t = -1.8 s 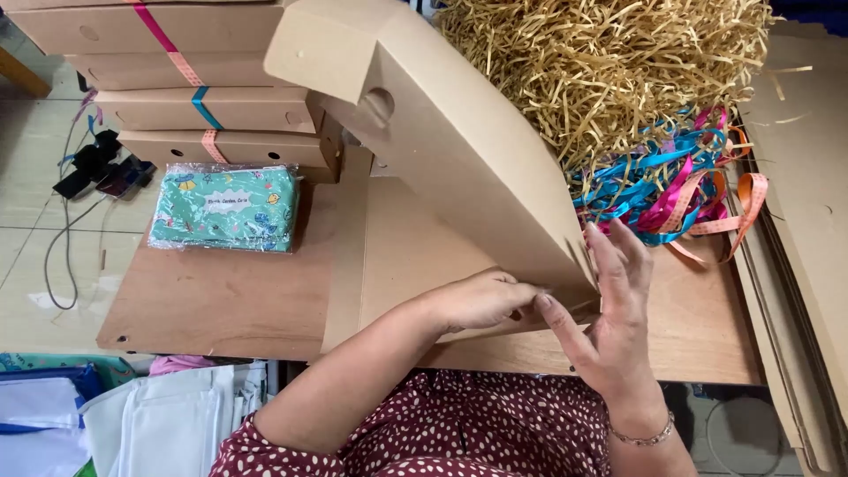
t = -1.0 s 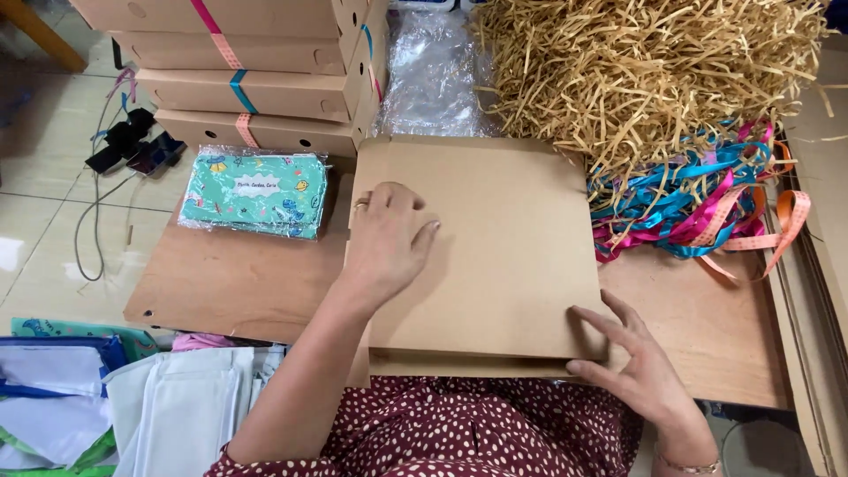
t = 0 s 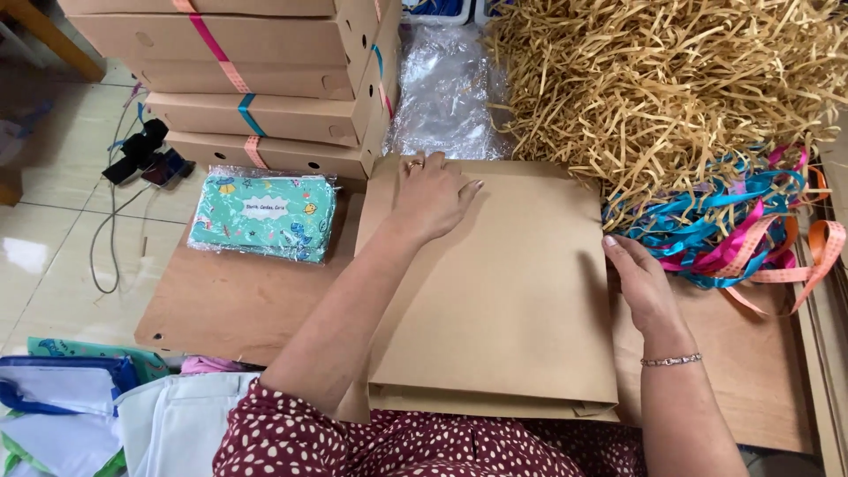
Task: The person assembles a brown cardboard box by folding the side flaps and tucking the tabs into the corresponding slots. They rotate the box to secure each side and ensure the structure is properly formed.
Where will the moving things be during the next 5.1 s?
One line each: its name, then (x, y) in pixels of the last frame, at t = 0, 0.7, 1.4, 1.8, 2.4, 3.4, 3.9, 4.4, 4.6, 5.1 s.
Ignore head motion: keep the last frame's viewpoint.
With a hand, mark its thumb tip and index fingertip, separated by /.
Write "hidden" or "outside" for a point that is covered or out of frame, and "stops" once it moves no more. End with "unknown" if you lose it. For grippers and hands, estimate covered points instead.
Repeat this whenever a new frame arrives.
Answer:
brown cardboard box: (490, 285) (499, 287) (511, 291) (516, 288) (507, 277) (524, 289) (630, 205) (720, 133) (700, 113) (650, 103)
pile of golden shredded paper: (662, 90) (662, 90) (676, 68) (674, 55) (676, 51) (517, 60) stops
left hand: (477, 184)/(456, 179) (542, 136)/(504, 181) (582, 190)/(499, 211) (594, 197)/(512, 205) (565, 188)/(499, 168) (550, 163)/(516, 133) (367, 114)/(388, 98) (549, 229)/(538, 164) (554, 243)/(547, 182) (518, 235)/(524, 198)
right hand: (609, 238)/(612, 236) (608, 305)/(665, 227) (666, 165)/(652, 170) (738, 67)/(741, 79) (781, 74)/outside (661, 215)/(666, 154) unknown

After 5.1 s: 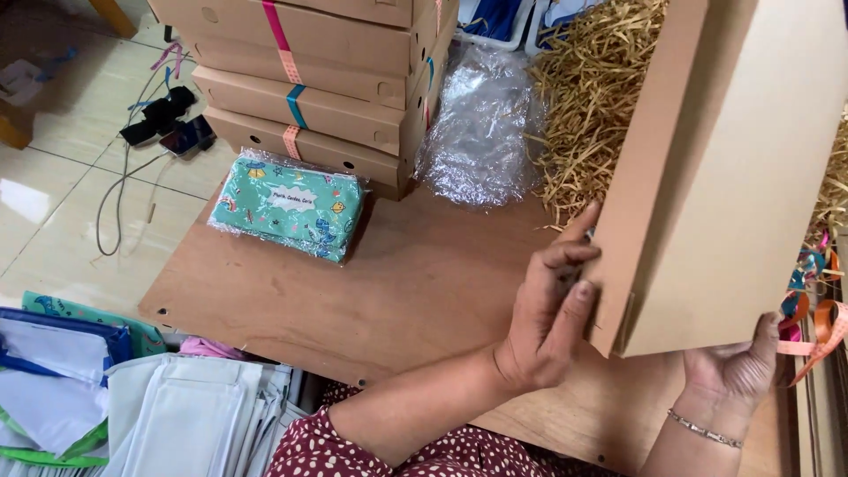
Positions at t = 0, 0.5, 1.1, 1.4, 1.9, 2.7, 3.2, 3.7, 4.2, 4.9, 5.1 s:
brown cardboard box: (716, 172) (716, 169) (688, 160) (692, 184) (687, 209) (648, 194) (596, 181) (599, 187) (622, 181) (638, 177) (637, 173)
left hand: (581, 286)/(592, 249) (636, 335)/(628, 250) (534, 212)/(505, 156) (479, 176)/(462, 153) (535, 209)/(464, 201) (589, 316)/(498, 211) (532, 285)/(478, 220) (512, 293)/(489, 256) (522, 278)/(515, 303) (563, 259)/(566, 282) (555, 260)/(566, 270)
right hand: (773, 314)/(764, 274) (733, 308)/(708, 274) (687, 324)/(725, 328) (808, 400)/(781, 285) (637, 374)/(707, 335) (617, 381)/(646, 373) (571, 336)/(609, 262) (579, 316)/(601, 255) (607, 294)/(671, 306) (579, 288)/(585, 267) (569, 301)/(568, 295)

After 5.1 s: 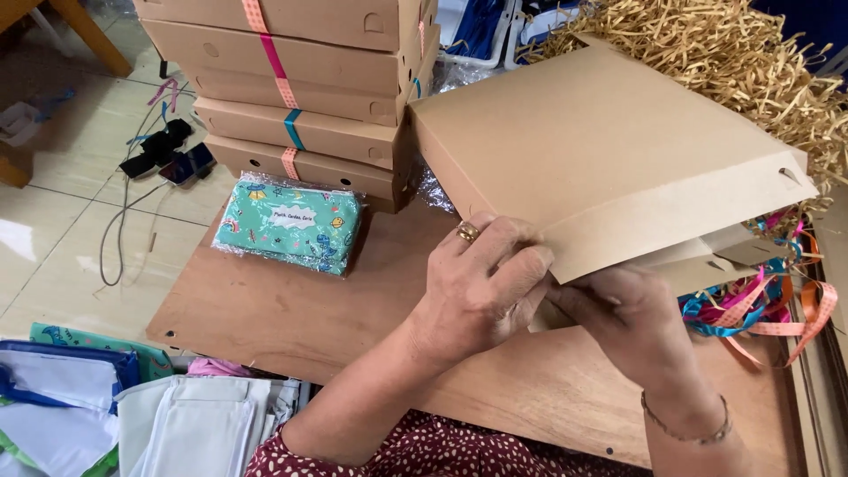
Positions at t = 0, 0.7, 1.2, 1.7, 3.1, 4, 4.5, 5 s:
brown cardboard box: (603, 166) (635, 198) (635, 202) (635, 196) (627, 194) (635, 193) (634, 192) (619, 190)
left hand: (534, 248)/(544, 255) (568, 306)/(582, 298) (607, 344)/(575, 263) (593, 328)/(578, 317) (535, 309)/(557, 300) (554, 310)/(563, 328) (558, 314)/(555, 341) (548, 320)/(545, 331)
right hand: (556, 291)/(554, 285) (584, 341)/(573, 344) (573, 351)/(578, 355) (570, 345)/(585, 352) (563, 328)/(574, 325) (581, 336)/(563, 330) (572, 326)/(568, 327) (571, 325)/(583, 353)

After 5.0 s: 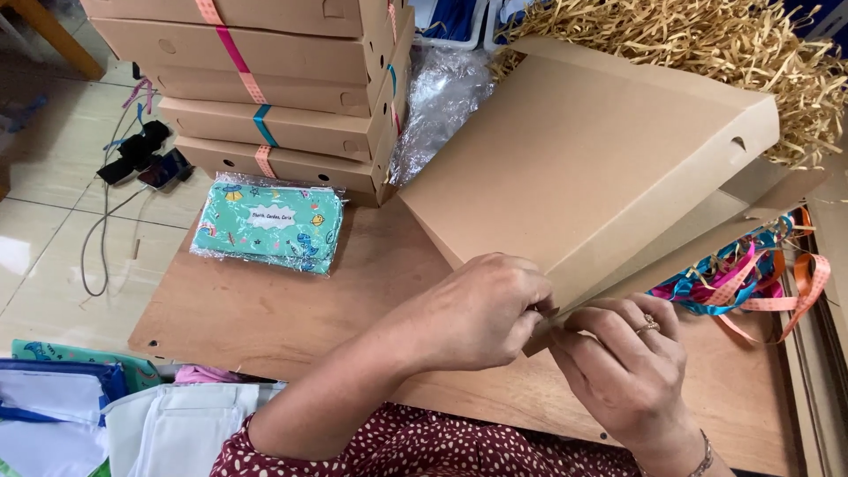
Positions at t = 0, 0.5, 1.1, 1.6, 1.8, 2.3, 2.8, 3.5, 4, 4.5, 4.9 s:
brown cardboard box: (596, 175) (593, 177) (587, 177) (588, 179) (587, 181) (578, 182) (581, 178) (572, 181) (567, 187) (562, 189) (547, 206)
left hand: (529, 313)/(526, 324) (519, 322)/(524, 330) (520, 327)/(527, 327) (514, 334)/(526, 336) (512, 331)/(521, 335) (524, 333)/(547, 332) (530, 342)/(573, 291) (519, 334)/(561, 269) (500, 345)/(559, 274) (508, 300)/(479, 250) (473, 294)/(409, 258)
right hand: (551, 318)/(565, 346) (543, 326)/(546, 341) (560, 315)/(561, 353) (548, 326)/(556, 348) (550, 336)/(542, 339) (544, 336)/(544, 353) (548, 338)/(554, 324) (543, 329)/(550, 332) (532, 340)/(532, 332) (515, 356)/(514, 348) (497, 379)/(502, 364)

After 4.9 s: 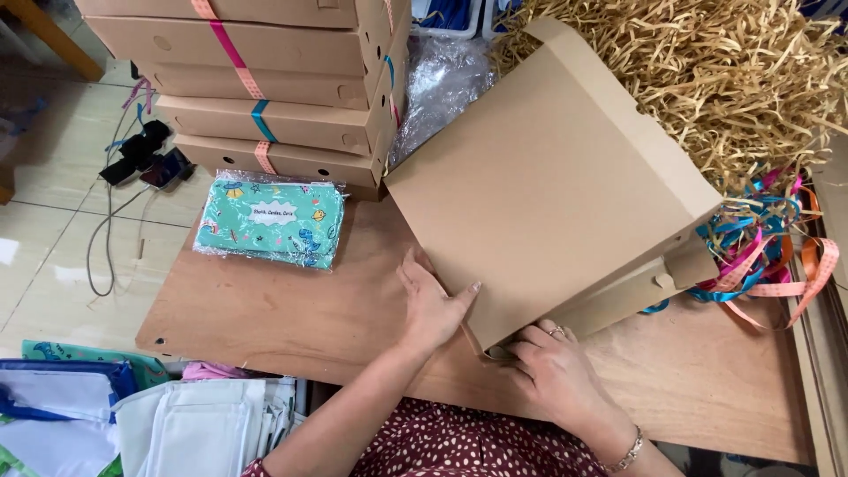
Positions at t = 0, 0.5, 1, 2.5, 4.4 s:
brown cardboard box: (550, 196) (541, 207) (544, 213) (670, 179) (626, 201)
left hand: (477, 286)/(412, 252) (454, 254)/(427, 259) (434, 247)/(420, 232) (546, 241)/(507, 193) (427, 199)/(435, 147)
right hand: (502, 370)/(507, 355) (683, 207)/(710, 191) (721, 274)/(718, 254) (679, 297)/(677, 279) (809, 312)/(805, 273)

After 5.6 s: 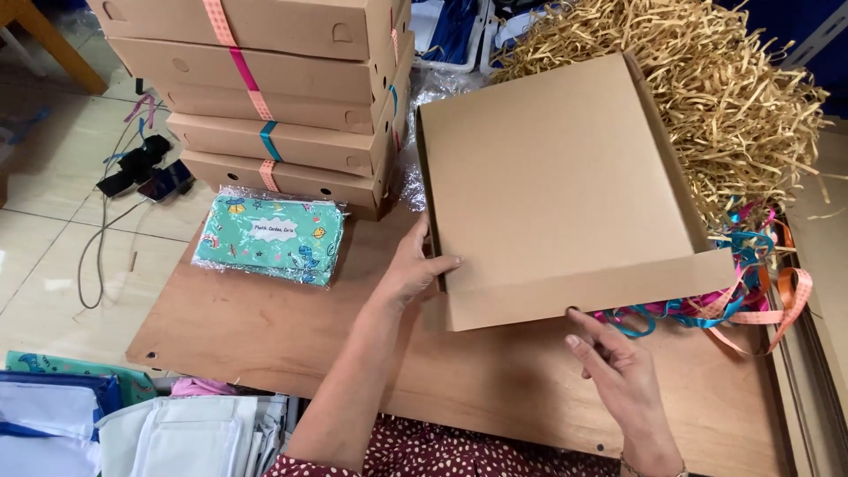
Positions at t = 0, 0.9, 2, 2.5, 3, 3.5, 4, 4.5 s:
brown cardboard box: (563, 199) (535, 205) (588, 209) (568, 222) (573, 222) (598, 216) (607, 225) (604, 225)
left hand: (462, 260)/(446, 207) (444, 245)/(429, 244) (469, 325)/(474, 241) (467, 346)/(438, 282) (465, 319)/(445, 270) (482, 314)/(472, 254) (509, 318)/(525, 277) (539, 318)/(528, 269)
right hand: (572, 343)/(575, 315) (628, 281)/(634, 268) (688, 320)/(689, 308) (697, 332)/(774, 339) (695, 326)/(753, 316) (769, 319)/(772, 321) (539, 358)/(594, 308) (617, 317)/(600, 302)

